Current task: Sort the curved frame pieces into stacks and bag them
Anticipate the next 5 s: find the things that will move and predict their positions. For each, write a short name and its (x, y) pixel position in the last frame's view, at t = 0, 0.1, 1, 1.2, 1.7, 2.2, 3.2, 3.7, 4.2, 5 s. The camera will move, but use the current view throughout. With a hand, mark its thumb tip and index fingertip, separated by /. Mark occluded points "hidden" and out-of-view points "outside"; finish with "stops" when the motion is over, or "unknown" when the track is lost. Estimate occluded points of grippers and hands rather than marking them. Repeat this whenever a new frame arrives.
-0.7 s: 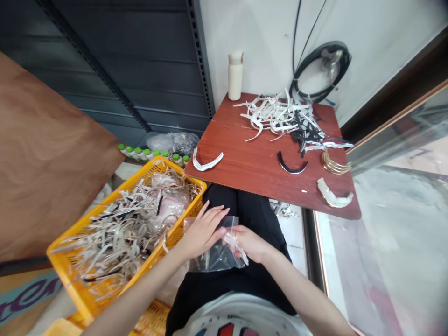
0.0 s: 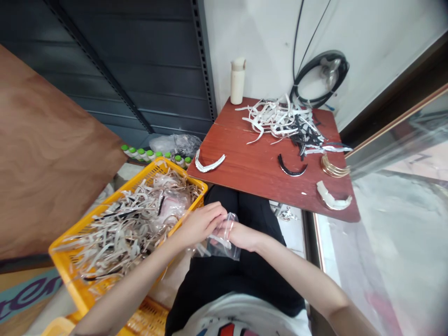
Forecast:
clear zip bag: (221, 239) (215, 232) (214, 182) (223, 171) (210, 160) (211, 160) hidden hidden hidden hidden
stack of white curved frame pieces: (216, 241) (211, 239) (212, 196) (217, 184) (209, 177) (216, 173) hidden hidden hidden hidden
left hand: (224, 215)/(223, 223) (218, 210)/(218, 216) (191, 154)/(197, 160) (200, 139)/(199, 148) (173, 131)/(176, 140) (163, 148)/(168, 153) unknown
right hand: (209, 232)/(207, 238) (214, 227)/(208, 230) (210, 164)/(213, 170) (209, 144)/(210, 146) (218, 133)/(220, 136) (242, 135)/(247, 141) (187, 207)/(180, 202) (207, 225)/(201, 219) (242, 167)/(238, 165) (259, 151)/(260, 153)

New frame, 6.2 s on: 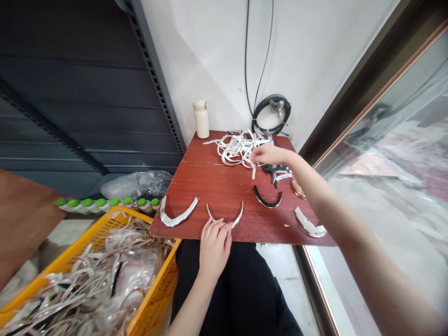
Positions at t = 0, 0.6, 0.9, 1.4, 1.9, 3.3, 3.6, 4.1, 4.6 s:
white curved frame piece: (253, 167) (225, 225) hidden hidden hidden hidden hidden hidden hidden
white curved frame piece: hidden hidden hidden (255, 158) (254, 138) hidden hidden hidden hidden
white curved frame piece: hidden hidden hidden hidden hidden hidden (260, 145) (250, 188) (229, 215)
left hand: (228, 232)/(233, 224) (229, 230)/(221, 215) (229, 230)/(229, 224) (230, 231)/(232, 227) (229, 232)/(232, 229) (232, 232)/(231, 231) (231, 232)/(231, 231) (232, 233)/(230, 233) (232, 232)/(225, 225)
right hand: (253, 160)/(252, 164) (230, 224)/(230, 228) (239, 188)/(239, 188) (252, 160)/(252, 160) (255, 147)/(249, 143) (246, 166)/(248, 167) (260, 154)/(255, 154) (250, 179)/(249, 183) (219, 211)/(217, 208)

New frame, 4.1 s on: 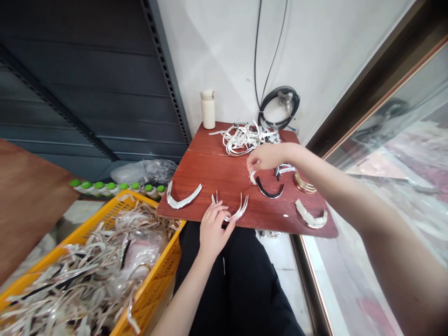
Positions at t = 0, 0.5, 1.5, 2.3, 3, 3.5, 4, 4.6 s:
white curved frame piece: (253, 176) (231, 201) (233, 210) (236, 204) hidden hidden hidden hidden
white curved frame piece: hidden hidden hidden hidden hidden hidden (230, 149) (239, 136)
left hand: (233, 218)/(231, 217) (232, 217)/(226, 210) (232, 217)/(231, 211) (232, 217)/(231, 212) (232, 218)/(232, 215) stops
right hand: (253, 168)/(252, 172) (221, 197)/(220, 194) (234, 207)/(236, 205) (239, 194)/(234, 191) (244, 168)/(238, 167) (231, 152)/(234, 155) (230, 152)/(232, 153) (242, 130)/(239, 135)

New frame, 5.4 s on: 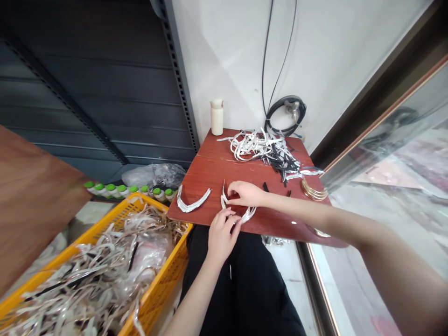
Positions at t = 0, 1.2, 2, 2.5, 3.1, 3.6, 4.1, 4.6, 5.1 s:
white curved frame piece: hidden (245, 148) (226, 194) (229, 204) hidden hidden hidden hidden hidden
left hand: (239, 222)/(240, 219) (238, 221)/(241, 216) (238, 221)/(241, 216) (239, 221)/(238, 213) (230, 229)/(230, 219) (161, 257)/(155, 256) (160, 258)/(154, 255) (164, 256)/(162, 251) (142, 259)/(138, 254)
right hand: (227, 201)/(229, 198) (241, 152)/(240, 152) (227, 203)/(228, 201) (233, 208)/(234, 210) (248, 223)/(239, 218) (256, 263)/(250, 266) (256, 259)/(250, 263) stops

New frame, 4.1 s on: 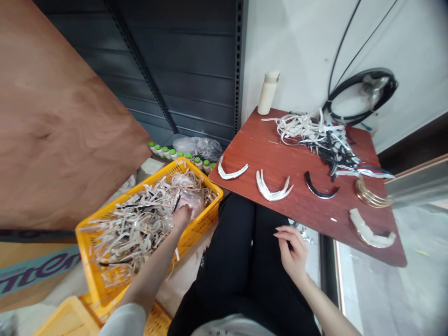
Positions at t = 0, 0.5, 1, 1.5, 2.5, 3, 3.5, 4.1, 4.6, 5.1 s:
clear zip bag: hidden (188, 203) (186, 206) (185, 195) (233, 224) (231, 227) (233, 228) (236, 226) (240, 233) (239, 233)
left hand: (194, 211)/(190, 208) (197, 211)/(195, 207) (182, 207)/(180, 203) (178, 219)/(173, 196) (257, 233)/(254, 234) (254, 236)/(254, 239) (251, 234)/(249, 234) (253, 232)/(250, 232) (251, 234)/(249, 236) (251, 233)/(249, 236)
right hand: (283, 237)/(276, 237) (282, 236)/(275, 236) (282, 235)/(275, 236) (234, 226)/(231, 222) (258, 238)/(251, 229) (254, 244)/(250, 229) (252, 242)/(247, 229) (256, 240)/(245, 227) (259, 237)/(250, 249) (258, 239)/(246, 242)

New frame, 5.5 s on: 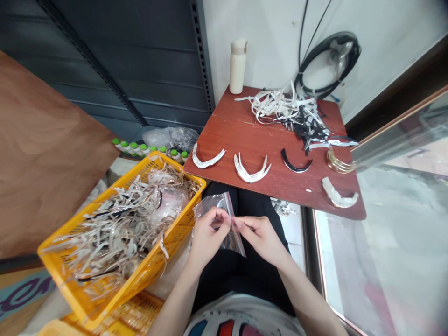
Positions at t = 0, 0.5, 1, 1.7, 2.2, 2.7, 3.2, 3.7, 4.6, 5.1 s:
stack of white curved frame pieces: (251, 177) (251, 177) (251, 177) (251, 177) (251, 177) (250, 180) (243, 189) (228, 216) (219, 208) (223, 212)
clear zip bag: (218, 220) (218, 220) (212, 213) (214, 206) (215, 210) (214, 206) (220, 211) (227, 233) (224, 220) (228, 212)
left hand: (230, 217)/(229, 221) (231, 218)/(228, 221) (228, 222)/(227, 222) (207, 212)/(208, 208) (222, 217)/(218, 209) (216, 204)/(219, 202) (218, 200)/(230, 210) (231, 205)/(231, 225) (215, 195)/(219, 204) (225, 200)/(228, 210)
right hand: (236, 223)/(226, 228) (236, 225)/(227, 231) (232, 223)/(228, 227) (230, 205)/(235, 210) (244, 193)/(238, 190) (256, 185)/(253, 183) (251, 199)/(247, 193) (245, 221)/(238, 221) (272, 211)/(270, 214) (239, 222)/(235, 214)

